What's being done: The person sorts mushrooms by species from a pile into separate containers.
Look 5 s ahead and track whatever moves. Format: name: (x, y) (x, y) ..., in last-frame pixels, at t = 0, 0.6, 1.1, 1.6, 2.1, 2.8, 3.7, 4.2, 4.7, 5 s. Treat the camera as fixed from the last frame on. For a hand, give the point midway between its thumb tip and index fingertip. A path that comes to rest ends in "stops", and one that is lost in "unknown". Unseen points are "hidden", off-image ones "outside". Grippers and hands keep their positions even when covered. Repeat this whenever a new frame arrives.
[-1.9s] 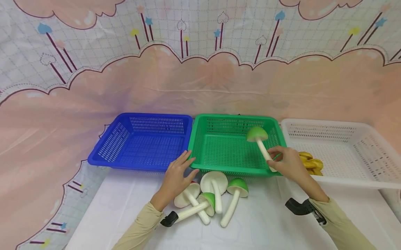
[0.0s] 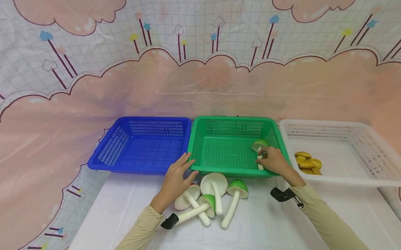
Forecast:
green-capped mushroom: (235, 200) (235, 200) (235, 200) (235, 200) (235, 200) (235, 200) (237, 199) (243, 199) (247, 198) (247, 198)
right hand: (253, 158) (255, 160) (258, 163) (257, 171) (254, 181) (239, 200) (230, 203) (238, 203) (242, 203) (243, 203)

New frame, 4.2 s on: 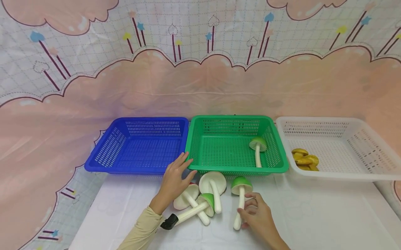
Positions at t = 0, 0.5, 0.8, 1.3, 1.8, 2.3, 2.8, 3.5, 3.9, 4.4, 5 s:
green-capped mushroom: (241, 199) (245, 197) (245, 197) (249, 186) (252, 166) (250, 153) (247, 148) (241, 144) (240, 148) (242, 153) (243, 152)
right hand: (236, 202) (240, 202) (240, 202) (245, 192) (248, 172) (246, 157) (243, 151) (237, 146) (237, 150) (239, 156) (249, 161)

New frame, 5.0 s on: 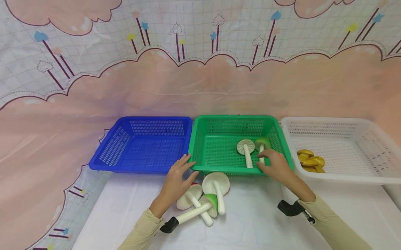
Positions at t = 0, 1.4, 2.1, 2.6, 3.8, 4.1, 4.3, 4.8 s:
green-capped mushroom: (202, 208) (200, 208) (201, 208) (201, 207) (206, 183) (209, 177) (213, 172) (217, 161)
left hand: (193, 168) (185, 214) (185, 217) (182, 216) (190, 195) (194, 189) (197, 184) (204, 174)
right hand: (253, 160) (273, 162) (274, 162) unknown

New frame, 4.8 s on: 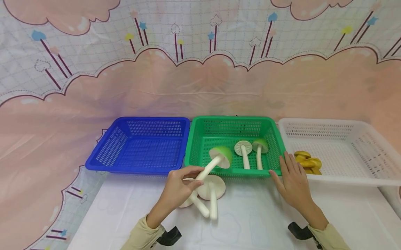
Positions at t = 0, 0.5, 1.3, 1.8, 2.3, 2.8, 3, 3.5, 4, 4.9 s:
green-capped mushroom: (214, 162) (217, 152) (224, 142) (226, 145) (220, 149) (218, 150) (211, 150) stops
left hand: (201, 175) (205, 165) (218, 149) (221, 151) (217, 154) (216, 156) (217, 156) (211, 158) (200, 174) (195, 202)

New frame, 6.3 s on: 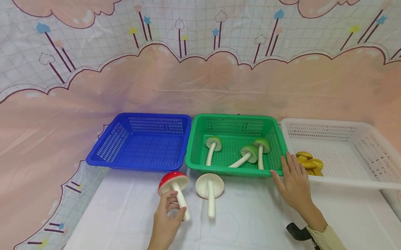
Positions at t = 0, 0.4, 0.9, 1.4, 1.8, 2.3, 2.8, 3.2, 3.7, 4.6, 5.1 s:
red-capped mushroom: (176, 191) (170, 186) (166, 177) (162, 166) (161, 155) (163, 146) (166, 139) (168, 140) (169, 147) stops
left hand: (178, 200) (171, 194) (165, 185) (161, 173) (159, 162) (160, 151) (163, 143) (166, 143) (166, 150) (166, 149) (171, 160)

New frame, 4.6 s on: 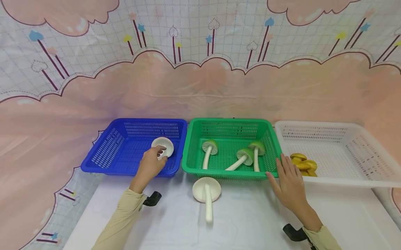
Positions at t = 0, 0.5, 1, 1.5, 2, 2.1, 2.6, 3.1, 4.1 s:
red-capped mushroom: (207, 196) (207, 196) (207, 196) (207, 196) (207, 196) (207, 196) (208, 197) (207, 199) (197, 193)
left hand: (162, 152) (167, 163) (175, 176) (184, 191) (192, 199) (194, 200) (204, 204) (201, 208) (191, 203)

